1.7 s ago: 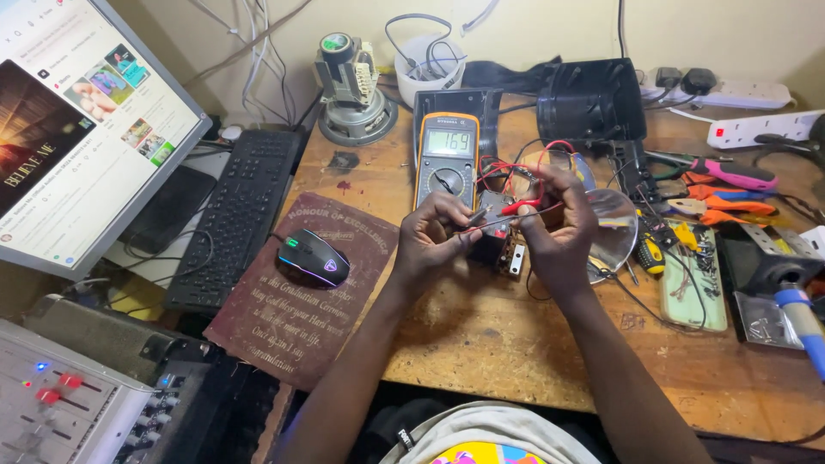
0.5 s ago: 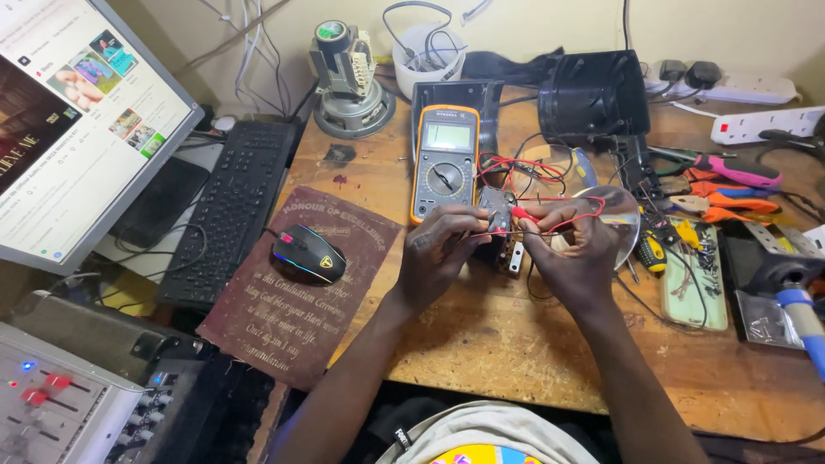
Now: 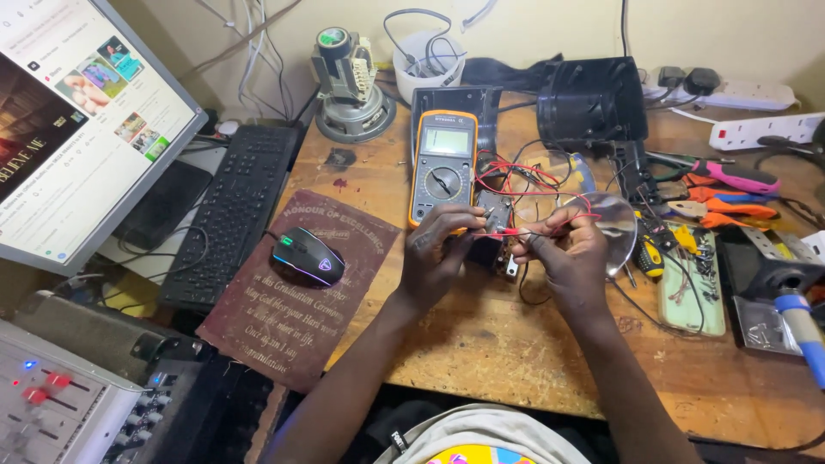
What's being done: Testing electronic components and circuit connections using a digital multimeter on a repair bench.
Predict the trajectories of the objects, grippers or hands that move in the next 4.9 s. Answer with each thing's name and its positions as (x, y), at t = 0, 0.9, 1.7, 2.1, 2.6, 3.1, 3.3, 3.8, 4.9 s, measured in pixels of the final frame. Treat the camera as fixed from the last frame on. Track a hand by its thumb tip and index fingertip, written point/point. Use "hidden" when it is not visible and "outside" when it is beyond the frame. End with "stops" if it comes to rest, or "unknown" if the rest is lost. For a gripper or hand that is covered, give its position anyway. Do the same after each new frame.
red test probe: (512, 232) (514, 233) (512, 232) (512, 232) (511, 231) (513, 232) (511, 231) (523, 211) (518, 208)
black test probe: (474, 232) (502, 200) (502, 202) (502, 203) (502, 204) (502, 205) (502, 205) (474, 214) (468, 220)
left hand: (480, 229)/(484, 223) (499, 205)/(511, 187) (500, 200)/(511, 192) (502, 205)/(511, 198) (502, 206)/(510, 199) (503, 206)/(512, 200) (501, 208)/(510, 200) (484, 215)/(495, 207) (491, 217)/(499, 211)
right hand: (525, 232)/(550, 225) (528, 228)/(535, 217) (525, 233)/(532, 212) (525, 232)/(532, 211) (523, 232)/(529, 214) (522, 232)/(523, 211) (521, 231)/(528, 209) (536, 212)/(549, 197) (531, 207)/(537, 191)

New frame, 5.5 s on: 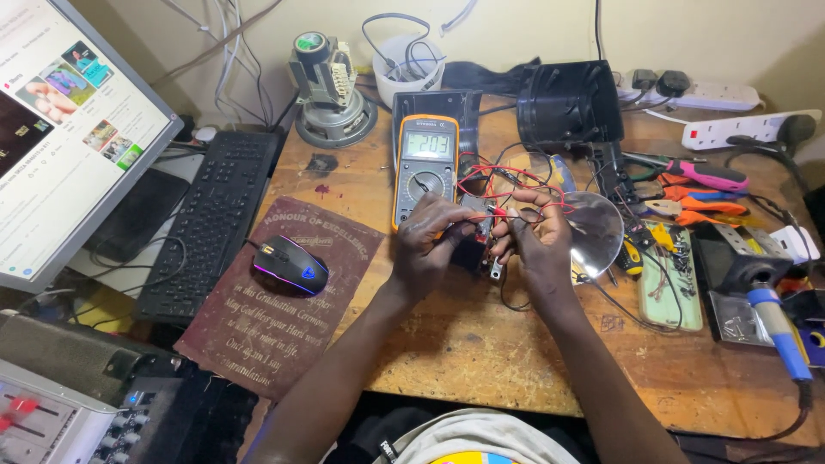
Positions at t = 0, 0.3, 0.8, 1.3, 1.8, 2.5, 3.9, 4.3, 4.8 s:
orange digital multimeter: (427, 170) (427, 170) (427, 170) (427, 170) (427, 178) (340, 165) (344, 177) stops
red test probe: (500, 213) (500, 213) (500, 213) (512, 219) (532, 156) (502, 173) stops
black test probe: (449, 228) (449, 228) (450, 229) (470, 220) (543, 190) (543, 190) hidden hidden hidden
black rectangular battery: (472, 241) (472, 241) (472, 241) (472, 241) (472, 241) (472, 241) (484, 229) stops
thin black wire: (511, 304) (511, 304) (511, 304) (511, 304) (511, 304) (511, 304) (511, 304) (511, 304) (513, 324)
left hand: (475, 223)/(482, 219) (473, 224)/(481, 222) (474, 225)/(482, 219) (472, 217)/(484, 207) (419, 196)/(400, 188) (323, 168)/(316, 171) (501, 251)/(489, 188) stops
right hand: (511, 211)/(516, 193) (511, 211)/(517, 194) (511, 213)/(517, 193) (504, 229)/(519, 196) (553, 139)/(567, 125) (573, 118)/(572, 98) (509, 229)/(521, 190) (500, 247)/(530, 179) (509, 232)/(513, 202)

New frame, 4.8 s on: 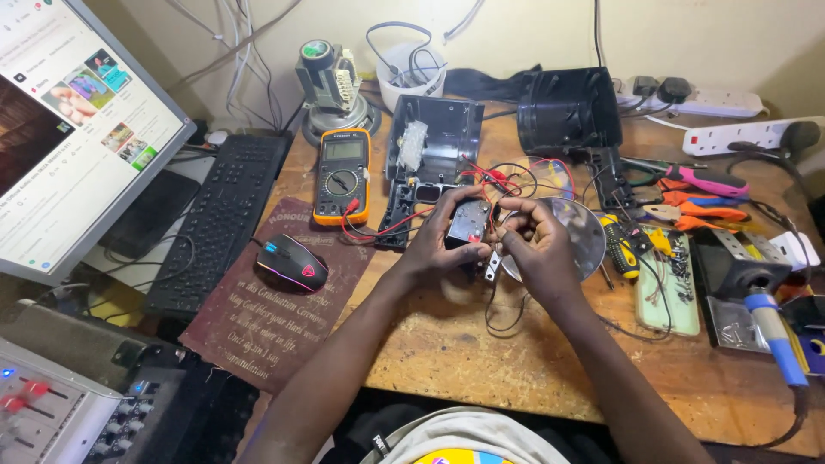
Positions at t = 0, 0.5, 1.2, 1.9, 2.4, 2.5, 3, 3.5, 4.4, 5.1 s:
thin black wire: (503, 322) (506, 326) (506, 327) (510, 322) (513, 321) (514, 321) (516, 307) (526, 306) (543, 305) (518, 317)
left hand: (488, 253)/(479, 187) (476, 237)/(476, 184) (474, 228)/(478, 183) (477, 232)/(479, 182) (487, 234)/(492, 222) (486, 235)/(490, 229) (469, 216)/(474, 212) (472, 221)/(474, 216) (480, 232)/(483, 195) (474, 224)/(471, 191)
right hand: (500, 232)/(505, 203) (492, 237)/(495, 211) (495, 231)/(500, 209) (502, 226)/(510, 202) (508, 223)/(514, 200) (509, 222)/(512, 199) (505, 233)/(503, 195) (499, 235)/(506, 193) (509, 237)/(510, 191) (516, 225)/(506, 209)

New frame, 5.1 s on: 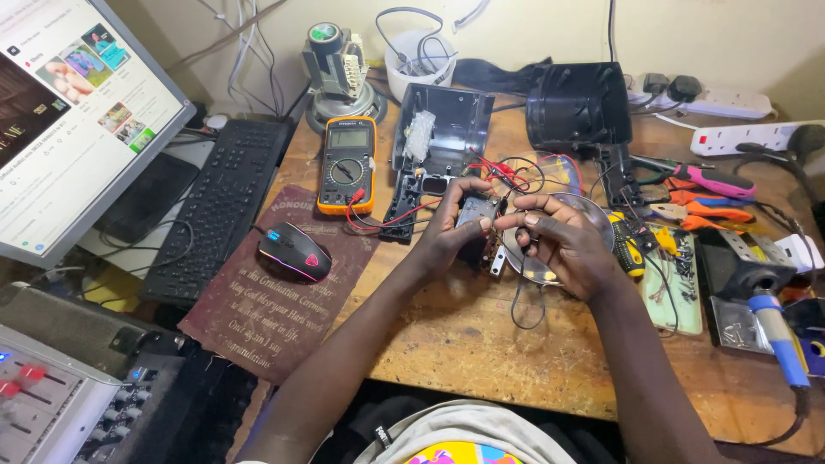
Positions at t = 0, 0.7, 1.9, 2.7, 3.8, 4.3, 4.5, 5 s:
thin black wire: (527, 312) (510, 291) (507, 285) (552, 257) (604, 199) (554, 212) (557, 211) (579, 208)
left hand: (485, 217)/(482, 184) (492, 224)/(499, 193) (494, 223)/(500, 200) (464, 200)/(473, 180) (495, 159)/(498, 143) (498, 172)/(510, 159) (501, 171)/(510, 155) (493, 144)/(507, 142)
right hand: (527, 219)/(517, 203) (509, 211)/(529, 187) (504, 208)/(521, 189) (555, 204)/(563, 179) (604, 183)/(600, 173) (553, 191)/(552, 181) (559, 187)/(558, 180) (597, 179)/(595, 172)

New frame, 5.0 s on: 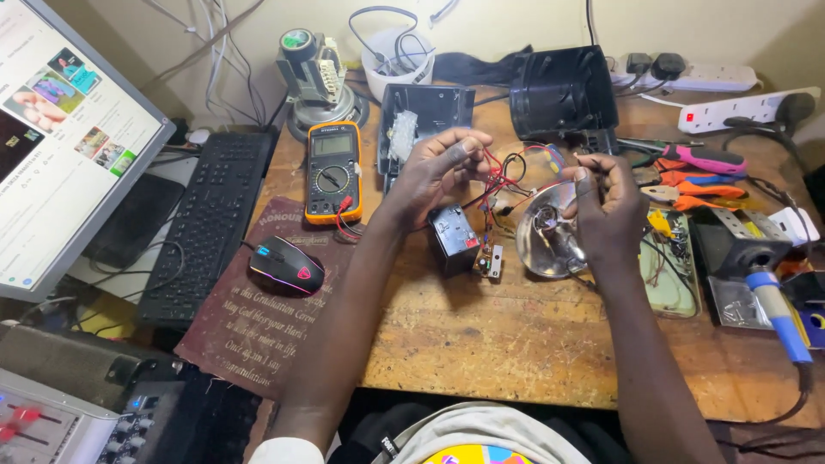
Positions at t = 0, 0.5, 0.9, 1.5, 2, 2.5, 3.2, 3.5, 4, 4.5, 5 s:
thin black wire: (567, 200) (585, 194) (559, 247) (559, 278) (562, 281) (560, 282) (560, 273) (557, 260) stops
red and black wires with connector: (503, 171) (509, 168) (525, 181) (532, 178) (534, 180) (530, 180) (524, 169) stops
left hand: (474, 143)/(489, 139) (498, 134)/(509, 125) (526, 173)/(533, 159) (529, 172)/(539, 156) (531, 178)/(537, 166) (533, 186)/(530, 163) (524, 171)/(519, 156) (520, 168)/(513, 153) stops
right hand: (583, 170)/(580, 163) (605, 165)/(602, 159) (559, 178)/(561, 171) (546, 189)/(555, 181) (544, 184)/(551, 179) (540, 190)/(546, 186) (555, 184)/(544, 175) (556, 180)/(548, 163) stops

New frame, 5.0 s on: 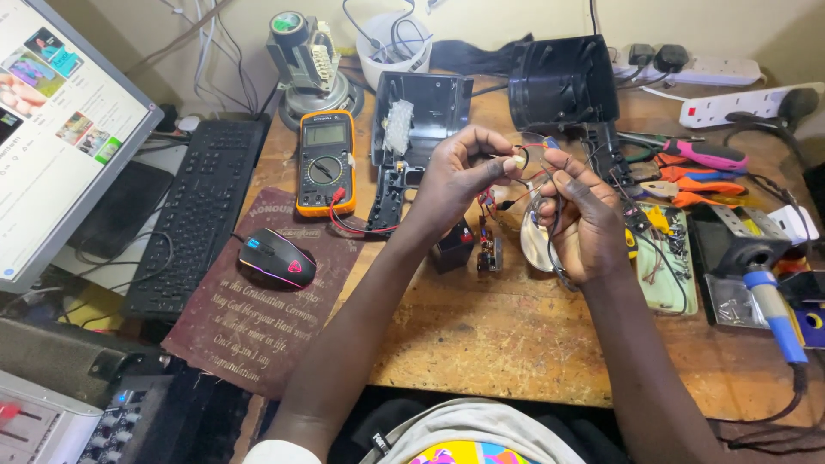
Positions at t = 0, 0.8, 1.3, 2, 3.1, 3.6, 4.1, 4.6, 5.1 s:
thin black wire: (554, 258) (556, 265) (557, 274) (555, 278) (558, 280) (555, 281) (551, 278) (551, 279) (529, 258)
left hand: (517, 162)/(511, 146) (519, 163)/(512, 147) (525, 174)/(514, 154) (512, 165)/(498, 149) (519, 173)/(503, 156) (518, 175)/(500, 158) (520, 174)/(502, 155) (524, 175)/(523, 155) (489, 168)/(499, 147)
right hand: (560, 176)/(550, 155) (563, 184)/(549, 166) (533, 177)/(541, 178) (527, 176)/(539, 184) (531, 183)/(536, 180) (528, 185)/(535, 180) (530, 180)/(535, 169) (529, 183)/(538, 165) (540, 169)/(533, 160)

